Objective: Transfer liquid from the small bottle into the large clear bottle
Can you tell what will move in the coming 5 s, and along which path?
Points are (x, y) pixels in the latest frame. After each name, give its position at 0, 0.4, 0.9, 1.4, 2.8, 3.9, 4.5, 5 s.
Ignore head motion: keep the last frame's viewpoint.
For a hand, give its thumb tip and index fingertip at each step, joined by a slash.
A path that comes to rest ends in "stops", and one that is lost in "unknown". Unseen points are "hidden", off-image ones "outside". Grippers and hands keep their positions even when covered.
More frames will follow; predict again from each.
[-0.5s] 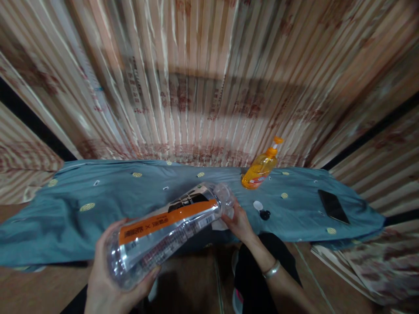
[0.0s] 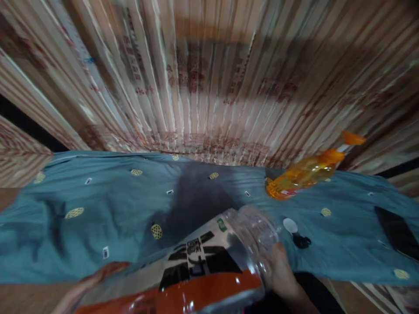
large clear plastic bottle with orange label: (187, 277) (183, 275) (188, 264) (186, 254) (189, 258) (184, 263) (183, 267) (182, 270)
right hand: (246, 242)/(247, 222) (245, 238)/(244, 219) (244, 236)/(247, 217) (242, 233)/(246, 215) (242, 231)/(247, 216) (243, 233)/(247, 216) stops

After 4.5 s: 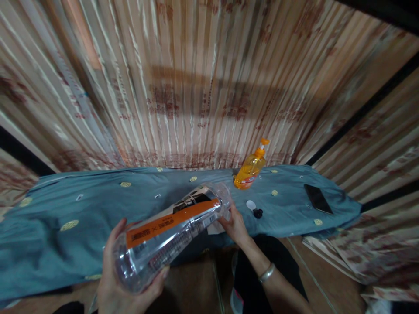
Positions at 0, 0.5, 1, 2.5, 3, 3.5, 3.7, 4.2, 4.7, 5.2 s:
large clear plastic bottle with orange label: (174, 232) (173, 233) (173, 236) (172, 240) stops
left hand: (160, 255)/(122, 219) (165, 258)/(125, 219) (164, 257)/(118, 220) (161, 266)/(124, 230) (158, 266)/(121, 230) (157, 268)/(121, 230) (155, 269)/(118, 232) (156, 271)/(118, 234) (156, 268)/(118, 232) (157, 264)/(118, 230)

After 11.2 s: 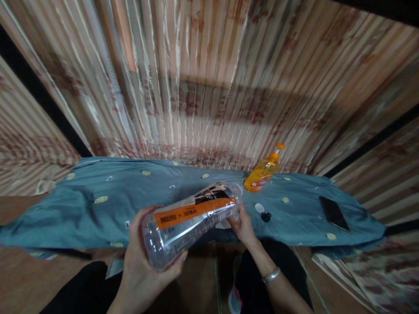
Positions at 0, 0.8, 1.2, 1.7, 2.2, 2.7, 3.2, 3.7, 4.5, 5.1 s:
large clear plastic bottle with orange label: (192, 220) (192, 219) (192, 219) (194, 218) (200, 213) stops
left hand: (180, 242)/(154, 209) (182, 242)/(156, 209) (180, 240)/(155, 209) (182, 238)/(156, 208) (188, 234)/(164, 203) (186, 237)/(162, 206) stops

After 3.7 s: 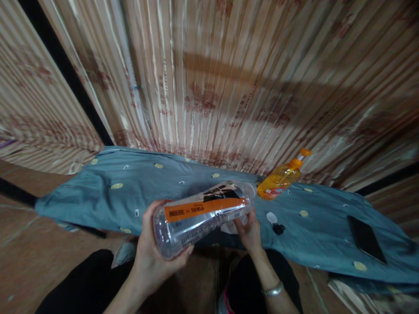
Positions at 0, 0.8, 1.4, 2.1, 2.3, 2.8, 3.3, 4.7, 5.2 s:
left hand: (188, 237)/(164, 201) (189, 236)/(167, 201) (189, 236)/(166, 200) (191, 235)/(166, 199) (192, 235)/(168, 199) (194, 229)/(168, 191) (193, 229)/(166, 191) stops

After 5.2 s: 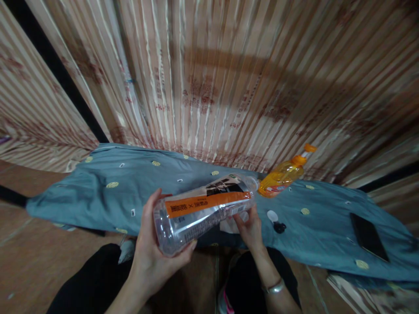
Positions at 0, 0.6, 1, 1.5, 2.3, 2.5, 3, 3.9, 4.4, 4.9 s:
left hand: (192, 232)/(159, 190) (190, 231)/(161, 190) (191, 231)/(161, 190) (192, 231)/(164, 197) (192, 232)/(157, 191) (191, 232)/(154, 190) (191, 233)/(158, 193) (191, 232)/(161, 194) (190, 228)/(162, 194) (190, 223)/(163, 194)
right hand: (233, 210)/(241, 202) (233, 210)/(241, 200) (234, 210)/(241, 200) (234, 210)/(241, 200) (234, 210)/(240, 201) (234, 210)/(241, 200) (233, 210)/(240, 201) (233, 209)/(252, 189) (233, 198)/(239, 177) (236, 197)/(239, 178)

